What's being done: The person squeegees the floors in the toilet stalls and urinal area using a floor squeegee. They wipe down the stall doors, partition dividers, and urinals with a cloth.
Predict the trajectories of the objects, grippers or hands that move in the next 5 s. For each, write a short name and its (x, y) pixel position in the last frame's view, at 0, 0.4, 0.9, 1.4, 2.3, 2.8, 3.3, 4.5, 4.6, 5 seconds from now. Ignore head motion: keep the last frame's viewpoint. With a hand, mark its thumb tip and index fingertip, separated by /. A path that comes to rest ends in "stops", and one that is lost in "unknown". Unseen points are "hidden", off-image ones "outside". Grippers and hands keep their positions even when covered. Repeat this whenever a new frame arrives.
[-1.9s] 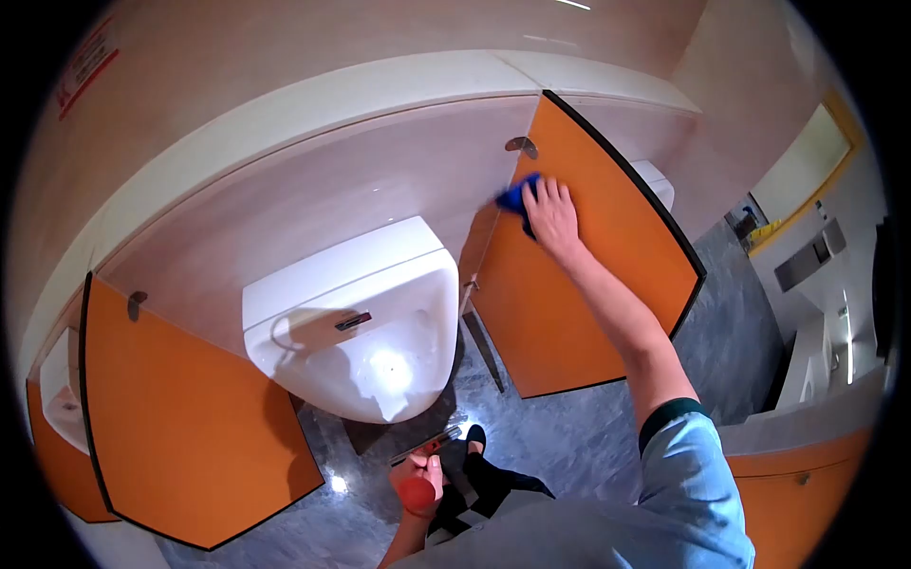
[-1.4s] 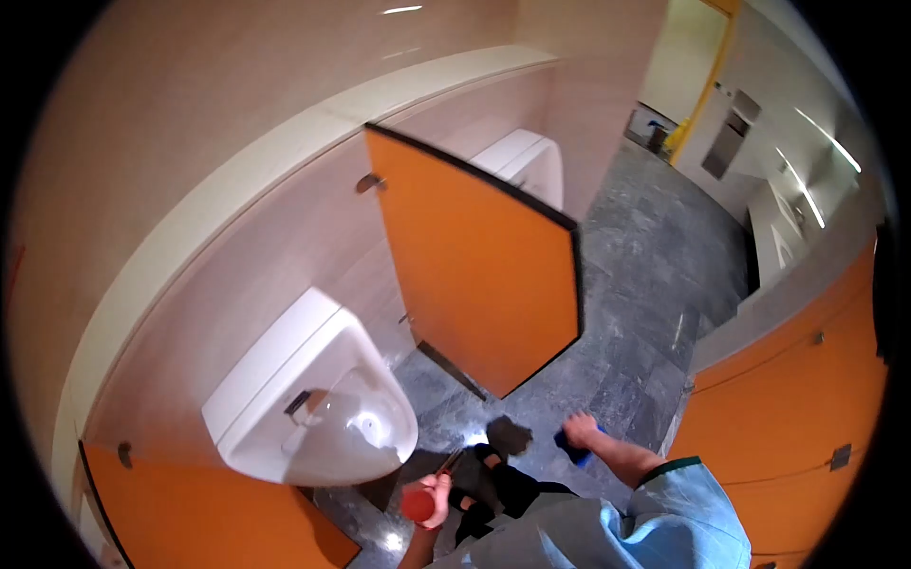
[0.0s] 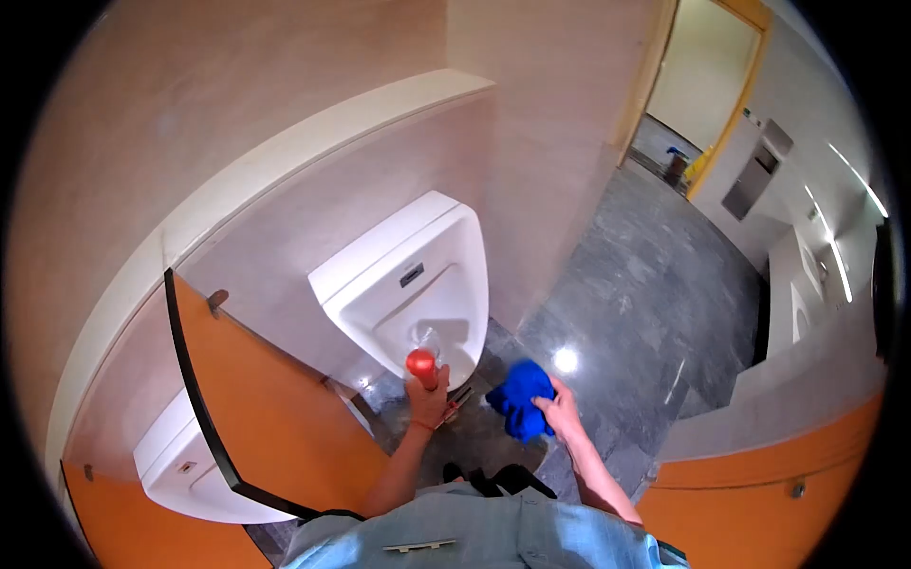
blue cleaning cloth: (522, 400) (411, 202) (447, 195) (387, 228) (254, 165) (181, 287) (448, 493) (422, 208) (423, 208) (362, 249)
red-handled floor squeegee: (431, 387) (415, 365) (412, 357) (410, 333) (395, 332) (395, 332) (395, 332) (509, 208) (507, 207) (523, 212)
left hand: (442, 371)/(437, 387) (424, 346)/(427, 362) (410, 345)/(416, 359) (423, 332)/(397, 314) (286, 163)/(277, 150) (210, 289)/(201, 280) (433, 482)/(422, 489) (439, 229)/(433, 204) (436, 230)/(429, 205) (383, 253)/(365, 240)
right hand: (533, 400)/(537, 372) (399, 236)/(384, 215) (437, 213)/(428, 195) (398, 246)/(381, 228) (305, 149)/(304, 131) (299, 149)/(299, 137) (386, 284)/(345, 264) (493, 189)/(496, 199) (493, 186)/(497, 197) (513, 203)/(521, 214)

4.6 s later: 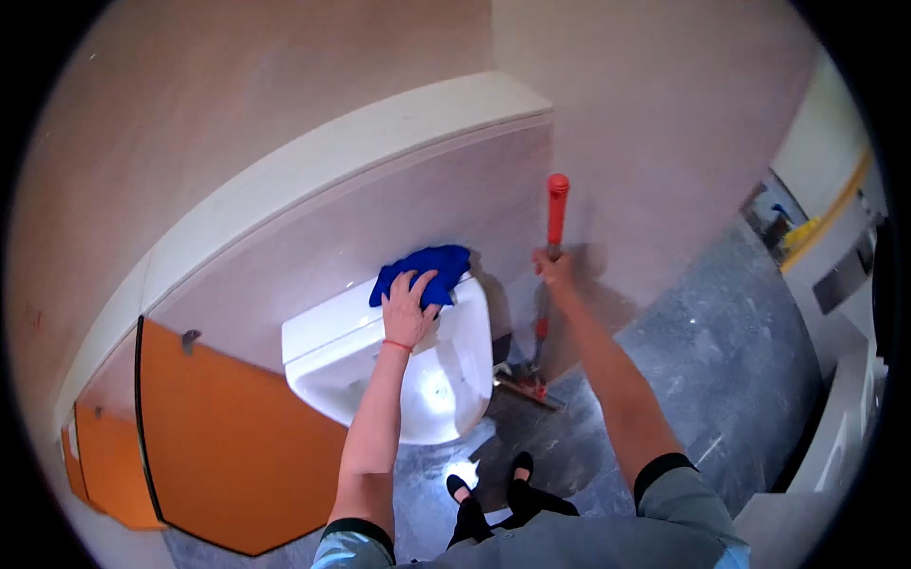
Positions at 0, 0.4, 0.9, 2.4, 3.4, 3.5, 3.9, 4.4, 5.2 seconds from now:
blue cleaning cloth: (423, 275) (340, 311) (411, 287) (434, 283) (371, 105) (408, 98) (192, 289) (344, 515) (357, 297)
red-handled floor squeegee: (548, 284) (572, 290) (576, 280) (543, 285) (511, 271) stops
left hand: (433, 307)/(430, 274) (365, 318)/(347, 299) (425, 317)/(415, 284) (452, 318)/(449, 283) (434, 121)/(422, 106) (454, 121)/(440, 102) (228, 307)/(204, 293) (341, 501)/(330, 490) (300, 356)/(279, 341)
right hand: (537, 251)/(540, 265) (561, 276)/(571, 290) (520, 280)/(525, 284) (529, 320)/(530, 318) (445, 142)/(460, 108) (444, 144)/(457, 110) (446, 142)/(459, 108) (442, 200)/(441, 167) (337, 329)/(343, 307)

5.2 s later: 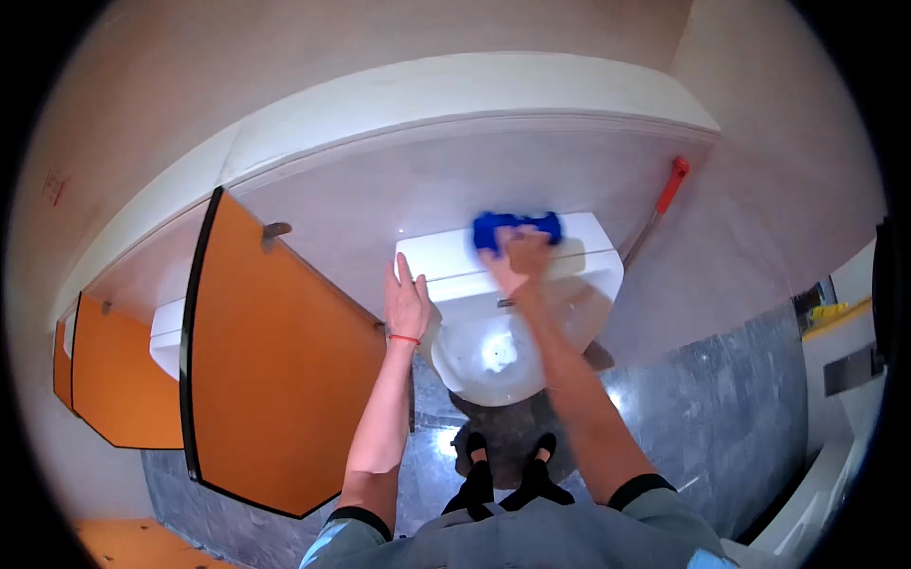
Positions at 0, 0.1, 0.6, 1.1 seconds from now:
blue cleaning cloth: (515, 232) (432, 248) (589, 261) (346, 385)
left hand: (421, 278)/(398, 256) (421, 281)/(403, 256) (412, 282)/(394, 259) (216, 487)/(176, 472)
right hand: (481, 258)/(495, 237) (427, 279)/(435, 258) (566, 273)/(584, 255) (341, 383)/(342, 378)

